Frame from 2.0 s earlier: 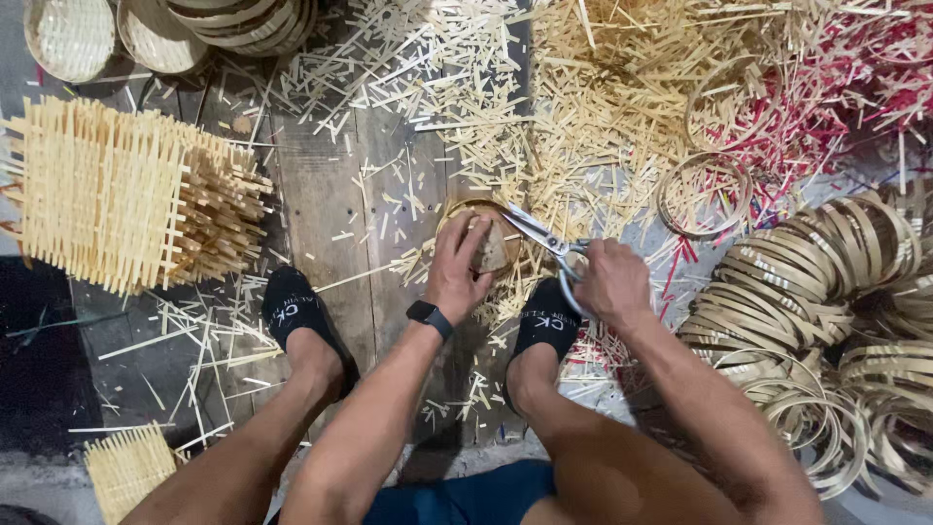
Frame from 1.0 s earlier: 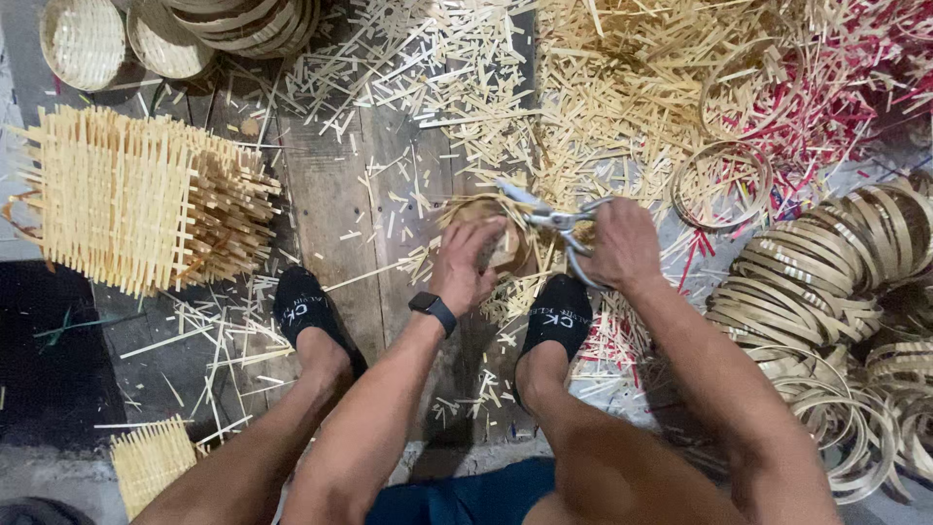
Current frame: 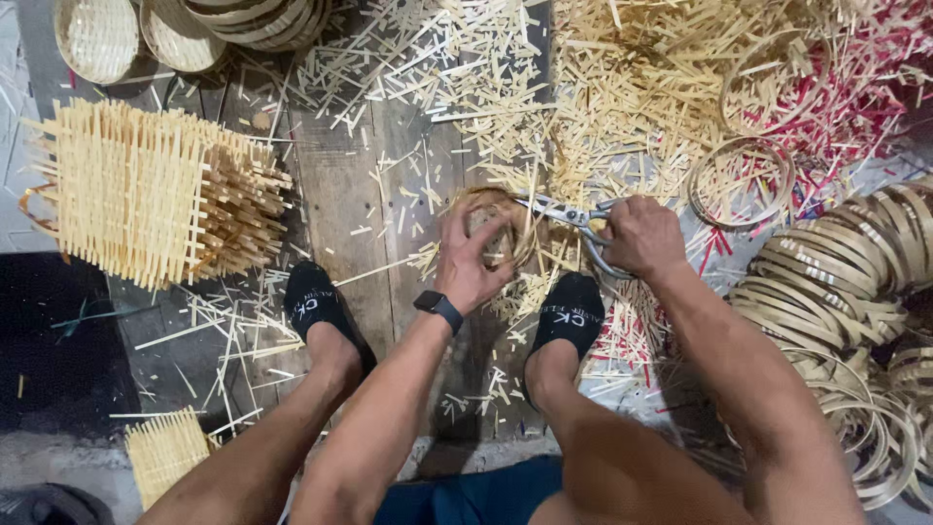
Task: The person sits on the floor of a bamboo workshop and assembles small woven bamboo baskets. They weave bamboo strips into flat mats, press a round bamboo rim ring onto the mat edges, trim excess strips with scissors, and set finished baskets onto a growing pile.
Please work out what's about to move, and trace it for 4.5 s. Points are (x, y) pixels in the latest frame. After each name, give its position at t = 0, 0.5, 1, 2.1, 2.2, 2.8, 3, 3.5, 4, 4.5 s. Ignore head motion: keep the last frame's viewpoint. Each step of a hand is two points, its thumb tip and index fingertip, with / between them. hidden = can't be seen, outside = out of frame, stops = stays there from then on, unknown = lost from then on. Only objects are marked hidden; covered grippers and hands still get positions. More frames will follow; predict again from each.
large metal scissors: (577, 217) (579, 219) (565, 217) (580, 219) (573, 222) (643, 189) stops
round wooden mold with block handle: (491, 232) (502, 231) (499, 237) (502, 239) (502, 241) (505, 258) (510, 259) (500, 242) (499, 235) (513, 246)
small round woven bamboo basket: (488, 227) (499, 226) (493, 234) (499, 237) (500, 238) (504, 246) (508, 247) (498, 242) (491, 224) hidden
left hand: (505, 264)/(506, 219) (503, 258)/(490, 202) (519, 268)/(518, 213) (495, 277)/(512, 223) (490, 278)/(512, 222) (497, 215)/(494, 204) (501, 222)/(501, 210) (463, 253)/(475, 249) (463, 234)/(462, 225) (484, 206)/(486, 219)
right hand: (601, 227)/(618, 217) (597, 237)/(627, 226) (584, 234)/(610, 219) (588, 241)/(617, 220) (591, 234)/(612, 217) (576, 242)/(587, 219) (544, 234)/(546, 235) (535, 254)/(538, 257) (542, 234)/(537, 248) (514, 256)/(524, 233)

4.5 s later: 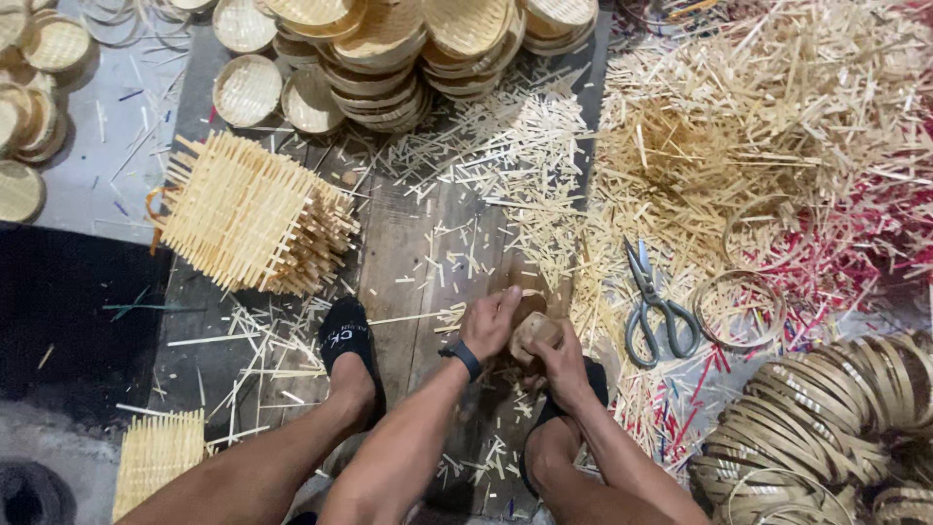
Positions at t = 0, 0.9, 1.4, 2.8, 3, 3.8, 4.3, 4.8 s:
round wooden mold with block handle: (532, 334) (527, 329) (525, 313) hidden hidden hidden hidden hidden
woven bamboo mat: hidden (242, 204) (238, 188) (501, 337) (498, 337) (525, 339) stops
bamboo rim ring: (739, 309) (739, 309) (739, 309) (739, 309) (752, 329) outside outside (512, 341)
left hand: (513, 293)/(510, 305) (505, 300)/(502, 294) (291, 227)/(257, 205) (470, 337)/(463, 322) (469, 333)/(451, 305) (594, 375)/(602, 373) (488, 287)/(501, 366) (455, 240)/(474, 258)
right hand: (533, 342)/(543, 324) (555, 316)/(542, 309) (561, 323)/(552, 333) (582, 340)/(593, 332) (693, 338)/(707, 335) (656, 398)/(665, 383) (511, 398)/(514, 373) (606, 271)/(575, 296)

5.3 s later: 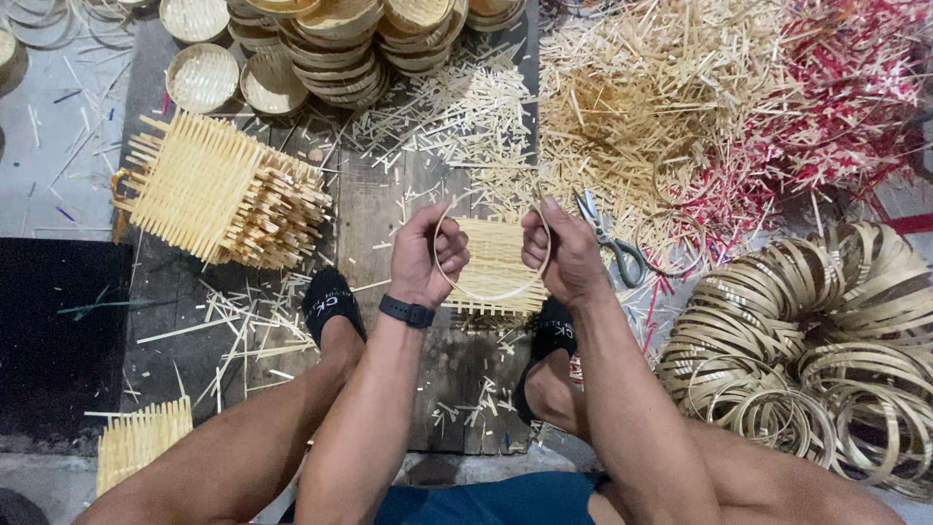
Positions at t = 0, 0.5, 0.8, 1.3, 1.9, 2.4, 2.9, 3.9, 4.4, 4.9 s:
large metal scissors: (606, 239) (606, 239) (606, 239) (606, 239) (606, 239) (606, 239) (606, 239) (606, 239) (606, 239) (599, 268)
woven bamboo mat: (494, 265) (494, 265) (494, 265) (494, 265) (494, 265) (494, 265) (509, 268) (509, 265) (517, 264) (514, 244)
bamboo rim ring: (491, 245) (501, 270) (492, 259) (493, 276) (492, 276) (493, 278) (500, 280) (498, 282) (498, 265) (495, 258)
left hand: (438, 202)/(440, 230) (461, 229)/(454, 247) (446, 233)/(446, 237) (455, 271)/(449, 265) (454, 271)/(446, 264) (459, 268)/(450, 265) (502, 243)/(503, 235) (502, 239)/(499, 243) (486, 299)/(485, 287) (499, 291)/(495, 258)
right hand: (554, 200)/(534, 225) (541, 218)/(543, 246) (528, 258)/(529, 254) (525, 278)/(532, 271) (524, 273)/(530, 267) (525, 273)/(531, 268) (485, 311)/(485, 332) (520, 269)/(523, 270) (628, 295)/(635, 282) (582, 301)/(590, 292)

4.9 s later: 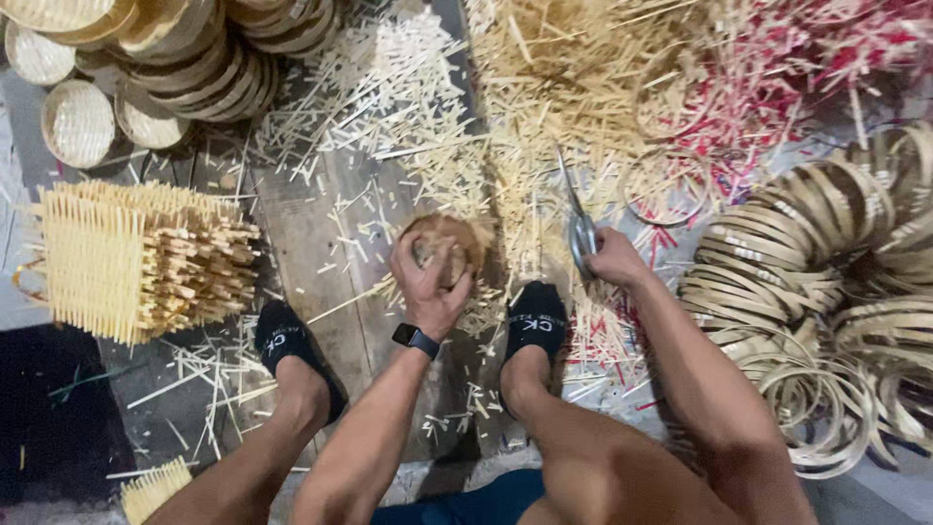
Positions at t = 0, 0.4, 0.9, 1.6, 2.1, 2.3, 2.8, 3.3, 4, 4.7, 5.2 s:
large metal scissors: (580, 226) (540, 244) (526, 226) (520, 229) (531, 219) (525, 231) (518, 231) (529, 235) (521, 232) (523, 231) (568, 197)
round wooden mold with block handle: (440, 252) (450, 252) (454, 249) (450, 253) (450, 252) (459, 252) (456, 256) (450, 255) (456, 256) (456, 259) (462, 261)
woven bamboo mat: (442, 251) (448, 251) (452, 248) (444, 250) (445, 250) (454, 251) (453, 252) (445, 251) (452, 254) (454, 256) (463, 255)
bamboo rim ring: (442, 252) (449, 251) (452, 248) (445, 250) (446, 250) (455, 251) (453, 252) (446, 251) (453, 254) (455, 256) (463, 255)
left hand: (469, 274)/(453, 241) (471, 276)/(443, 230) (466, 270)/(436, 227) (473, 265)/(441, 229) (480, 272)/(461, 228) (479, 281)/(477, 238) (477, 280)/(442, 228) (468, 276)/(435, 233) (453, 284)/(468, 241) (473, 290)/(479, 248) (438, 229)/(434, 237)
right hand: (573, 258)/(583, 243) (545, 265)/(570, 235) (544, 250)/(571, 219) (549, 243)/(563, 224) (550, 232)/(569, 218) (546, 253)/(576, 230) (548, 240)/(558, 223) (554, 245)/(566, 227) (553, 244)/(566, 234) (540, 252)/(568, 224) (573, 241)/(602, 202)

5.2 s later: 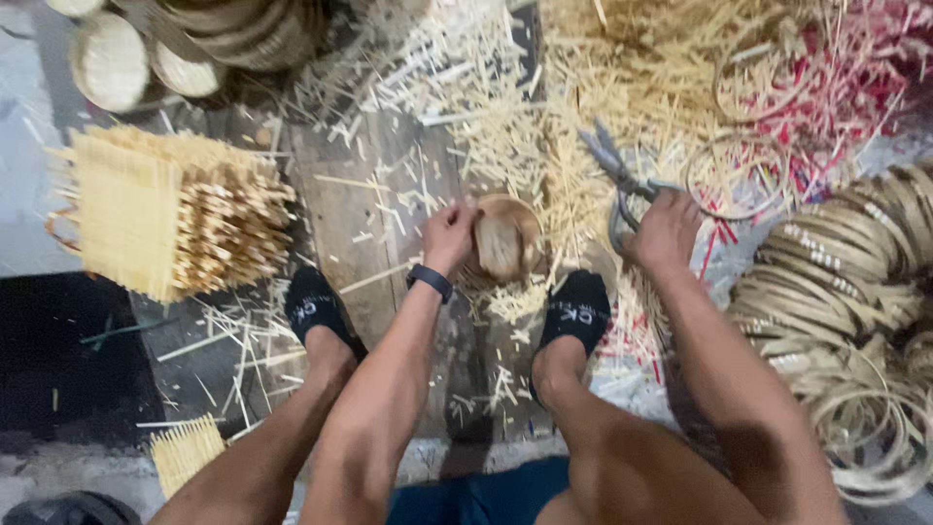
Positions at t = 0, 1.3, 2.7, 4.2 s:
round wooden mold with block handle: (500, 241) (500, 219) (530, 229) hidden
woven bamboo mat: (128, 214) (128, 214) (128, 214) (464, 206)
left hand: (478, 205)/(471, 212) (472, 234)/(478, 236) (459, 143)/(444, 97) (453, 266)/(469, 245)
right hand: (621, 229)/(659, 189) (534, 230)/(529, 238) (559, 246)/(545, 234) (578, 211)/(544, 218)

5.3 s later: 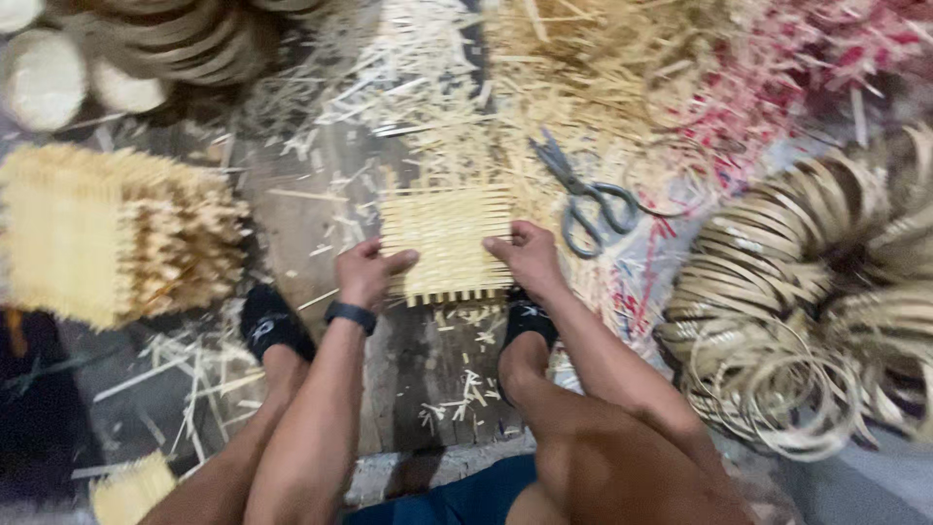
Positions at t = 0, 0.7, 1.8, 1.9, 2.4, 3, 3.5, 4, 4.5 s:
bamboo rim ring: (671, 178) (671, 176) (419, 228) (383, 202) (426, 255) (425, 225) (450, 229) stops
left hand: (413, 256)/(401, 244) (419, 227)/(377, 184) (345, 159)/(391, 178) (289, 151)/(332, 161) (363, 164)/(360, 193) (349, 176)/(362, 188) (411, 229)/(401, 215) stops
right hand: (485, 238)/(489, 230) (630, 184)/(628, 173) (433, 166)/(437, 144) (469, 135)/(447, 151) (468, 151)/(490, 208) (486, 193)/(482, 183) (492, 213)/(499, 201) (487, 212)/(494, 202) (493, 219)/(500, 209)

